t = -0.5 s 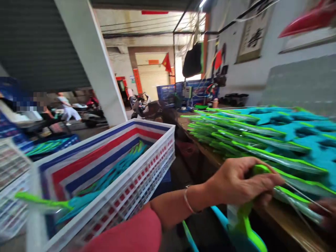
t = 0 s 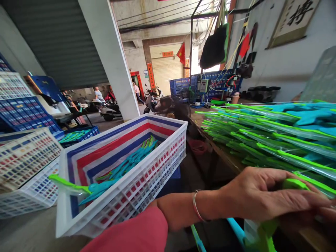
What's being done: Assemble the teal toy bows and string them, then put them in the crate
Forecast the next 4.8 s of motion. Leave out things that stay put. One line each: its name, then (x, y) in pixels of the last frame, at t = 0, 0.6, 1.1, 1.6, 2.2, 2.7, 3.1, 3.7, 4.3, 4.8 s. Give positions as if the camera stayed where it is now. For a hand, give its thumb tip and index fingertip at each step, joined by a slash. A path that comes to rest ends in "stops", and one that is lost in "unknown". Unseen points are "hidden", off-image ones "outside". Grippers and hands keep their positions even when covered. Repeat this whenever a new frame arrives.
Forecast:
teal and green toy bow: (260, 238) outside outside outside outside outside outside outside outside outside
white string: (327, 211) outside outside outside outside outside outside outside hidden hidden
left hand: outside/(326, 204) outside outside/(331, 219) outside outside outside outside outside outside outside

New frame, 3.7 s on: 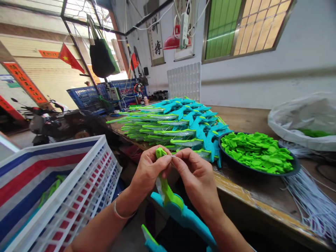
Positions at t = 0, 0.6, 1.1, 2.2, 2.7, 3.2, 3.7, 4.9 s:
teal and green toy bow: (195, 225) (188, 223) (186, 222) (191, 223) (226, 223) (183, 132) (168, 101) hidden
teal and green toy bow: hidden hidden hidden hidden hidden hidden (167, 249) outside
white string: (172, 156) (228, 219) (228, 219) (176, 164) (185, 157) hidden hidden hidden
left hand: (172, 155)/(169, 161) (171, 156)/(168, 162) (172, 154)/(171, 160) (173, 155)/(169, 163) (150, 126)/(150, 130) unknown
right hand: (174, 157)/(174, 165) (177, 159)/(171, 161) (176, 157)/(173, 162) (182, 163)/(178, 170) (163, 188)/(154, 177) unknown

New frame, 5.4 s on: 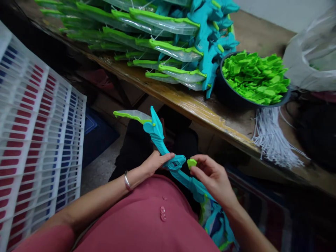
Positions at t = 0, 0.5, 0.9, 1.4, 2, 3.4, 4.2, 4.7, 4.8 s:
teal and green toy bow: (176, 165) (181, 159) (181, 157) (181, 156) (179, 157) (178, 158) (159, 157) (161, 164) (167, 164)
small green plastic cap: (192, 164) (187, 164) (187, 162) (182, 161) (181, 162) (180, 161) hidden hidden hidden
small green plastic cap: hidden hidden hidden hidden hidden hidden hidden (235, 93) (206, 121)
left hand: (176, 154)/(171, 158) (184, 156)/(184, 152) (181, 162)/(182, 151) (180, 160)/(183, 151) (182, 166)/(180, 153) (181, 164)/(180, 160) (160, 147)/(164, 149) (162, 153)/(170, 149) (166, 156)/(173, 151)
right hand: (191, 167)/(191, 163) (188, 163)/(187, 160) (188, 163)/(186, 157) (185, 159)/(185, 162) (181, 161)/(186, 150) (180, 160)/(184, 157) (245, 90)/(244, 90) (240, 90)/(241, 91) (208, 123)/(210, 122)

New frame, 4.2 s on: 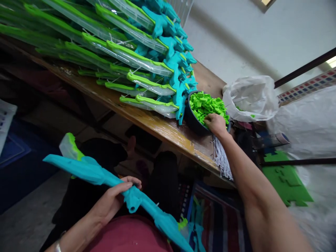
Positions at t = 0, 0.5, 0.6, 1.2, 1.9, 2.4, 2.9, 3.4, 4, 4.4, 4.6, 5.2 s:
teal and green toy bow: (133, 197) (136, 206) (143, 203) (147, 203) (146, 208) (147, 211) (151, 209) (152, 208) (154, 205) (152, 203) (157, 204) (139, 207)
small green plastic cap: hidden (201, 126) (182, 152) (153, 206) (151, 210) (151, 218) (152, 219) (153, 217) (155, 211) (151, 211) (159, 207) (137, 214)
left hand: (134, 182)/(139, 183) (136, 191)/(146, 182) (142, 194)/(150, 184) (151, 193)/(153, 185) (151, 210)/(151, 187) (150, 221)/(151, 202) (155, 221)/(153, 215) (154, 223)/(152, 215) (157, 216)/(154, 209) (154, 215)/(150, 209) (153, 213)/(156, 198) (142, 192)/(145, 187)
right hand: (205, 120)/(205, 121) (205, 125)/(205, 125) (184, 154)/(185, 154) (153, 215)/(151, 215) (152, 216)/(151, 217) (143, 230)/(148, 197) (154, 215)/(154, 198) (154, 214)/(154, 197) (155, 204)/(155, 194) (153, 205)/(154, 192) (159, 196)/(154, 195) (208, 155)/(205, 154)

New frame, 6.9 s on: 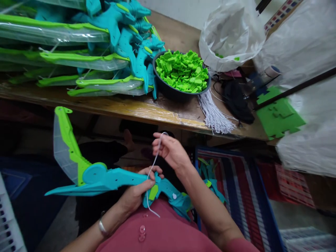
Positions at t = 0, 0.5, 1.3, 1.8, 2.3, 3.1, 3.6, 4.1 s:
teal and green toy bow: (152, 186) (144, 187) (101, 177) (102, 176) (102, 176) (107, 174) (132, 179) (149, 190)
small green plastic cap: (153, 193) (144, 194) (100, 183) (101, 181) (102, 181) (110, 180) (133, 184) (151, 196)
white string: (154, 162) (172, 151) (194, 143) (178, 142) (178, 142) (177, 147) (167, 147) (146, 147)
left hand: (156, 180)/(154, 180) (145, 180)/(142, 181) (93, 171)/(91, 169) (96, 171)/(94, 168) (95, 169)/(94, 168) (61, 192)/(75, 147) outside/(5, 169) (8, 170)/(47, 170)
right hand: (161, 135)/(155, 136) (210, 111)/(210, 112) (200, 142)/(197, 141) (180, 142)/(178, 144) (180, 142)/(178, 144) (176, 145)/(178, 150) unknown

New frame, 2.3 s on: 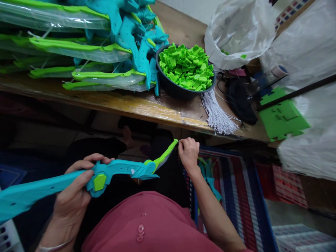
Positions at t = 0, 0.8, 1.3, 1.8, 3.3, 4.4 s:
teal and green toy bow: (100, 176) (105, 176) (131, 179) (150, 193) (126, 191) (134, 205)
small green plastic cap: (100, 182) (108, 182) (133, 185) (152, 200) hidden hidden
white string: (179, 141) (178, 146) (168, 147) (148, 148) (177, 186) (184, 176)
left hand: (93, 170)/(91, 168) (54, 197)/(70, 146) outside outside/(40, 170) (89, 174)/(115, 182) (102, 163)/(123, 166)

